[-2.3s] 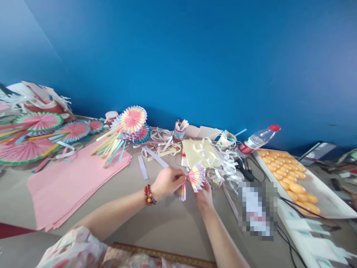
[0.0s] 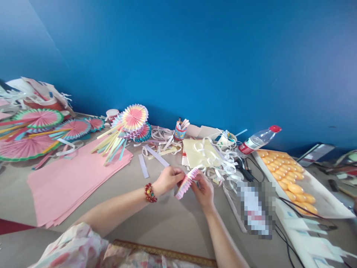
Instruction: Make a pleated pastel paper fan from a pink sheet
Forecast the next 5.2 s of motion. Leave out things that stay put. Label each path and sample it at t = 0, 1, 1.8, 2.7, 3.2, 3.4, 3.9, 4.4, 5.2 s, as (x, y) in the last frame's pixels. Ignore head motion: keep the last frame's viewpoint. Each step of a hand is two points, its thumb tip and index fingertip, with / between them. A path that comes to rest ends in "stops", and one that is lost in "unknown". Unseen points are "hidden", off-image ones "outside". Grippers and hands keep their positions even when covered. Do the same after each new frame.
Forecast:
pleated pastel paper fan: (187, 183) (187, 183) (186, 181) (196, 180) (194, 181) (192, 183) (188, 186) (186, 183) (187, 180)

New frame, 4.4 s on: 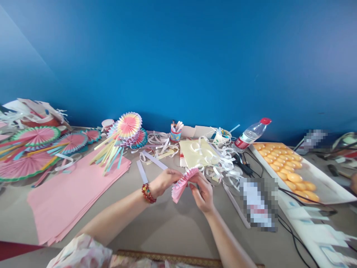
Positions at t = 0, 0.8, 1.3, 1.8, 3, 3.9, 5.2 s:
pleated pastel paper fan: (183, 184) (185, 181) (186, 185) (184, 185) (186, 184) (193, 186) (195, 185)
left hand: (187, 179)/(185, 184) (187, 177)/(185, 184) (187, 179)/(185, 185) (188, 181)/(187, 184) (185, 177)/(183, 183) (190, 186)/(194, 177) (192, 186)/(191, 180)

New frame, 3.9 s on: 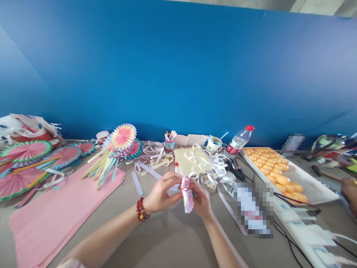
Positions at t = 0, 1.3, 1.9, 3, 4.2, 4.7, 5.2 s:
pleated pastel paper fan: (187, 194) (189, 193) (188, 193) (179, 194) (179, 193) (181, 194) (184, 193)
left hand: (184, 194)/(187, 185) (186, 194)/(184, 188) (182, 185)/(182, 191) (180, 186)/(183, 189) (181, 188)/(180, 190) (178, 191)/(176, 192) (182, 188)/(180, 190)

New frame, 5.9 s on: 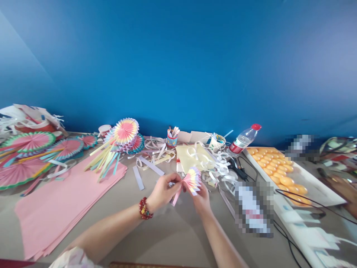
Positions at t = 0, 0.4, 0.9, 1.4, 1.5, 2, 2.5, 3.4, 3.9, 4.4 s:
pleated pastel paper fan: (189, 183) (190, 185) (189, 185) (186, 187) (184, 188) (178, 187) (177, 186) (180, 184) (186, 182) (186, 184)
right hand: (186, 185)/(186, 183) (187, 186)/(185, 184) (188, 187)/(186, 184) (188, 188)/(186, 186) (188, 188)/(185, 187) (184, 189)/(180, 191) (189, 189)/(186, 188) (186, 185)/(184, 183) (188, 183)/(186, 182) (187, 184)/(187, 186)

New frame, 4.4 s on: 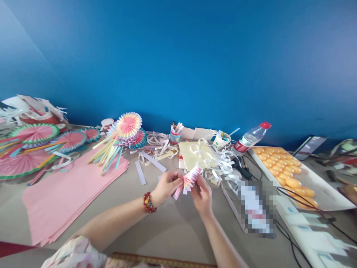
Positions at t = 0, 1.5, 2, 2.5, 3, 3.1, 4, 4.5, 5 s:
pleated pastel paper fan: (188, 181) (195, 189) (189, 188) (194, 181) (191, 189) (190, 189) (179, 184) stops
right hand: (190, 182)/(189, 183) (194, 190)/(191, 183) (191, 187)/(188, 185) (193, 184)/(192, 180) (192, 188)/(190, 185) (191, 190)/(188, 184) (186, 185)/(184, 185) stops

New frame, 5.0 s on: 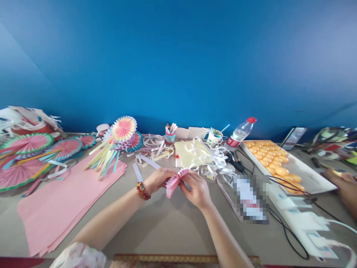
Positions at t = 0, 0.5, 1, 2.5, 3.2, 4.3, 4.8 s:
pleated pastel paper fan: (176, 182) (183, 180) (178, 178) (173, 213) (173, 215) (176, 206) (175, 208)
left hand: (179, 177)/(178, 180) (180, 185)/(183, 183) (177, 190)/(181, 171) (166, 200)/(176, 194) (163, 197)/(168, 196) (167, 206)/(177, 187) (168, 206)/(176, 189)
right hand: (183, 181)/(179, 181) (185, 180)/(185, 182) (181, 188)/(180, 190) (166, 210)/(167, 211) (166, 213)/(167, 215) (168, 216)/(166, 214) (166, 220)/(167, 217)

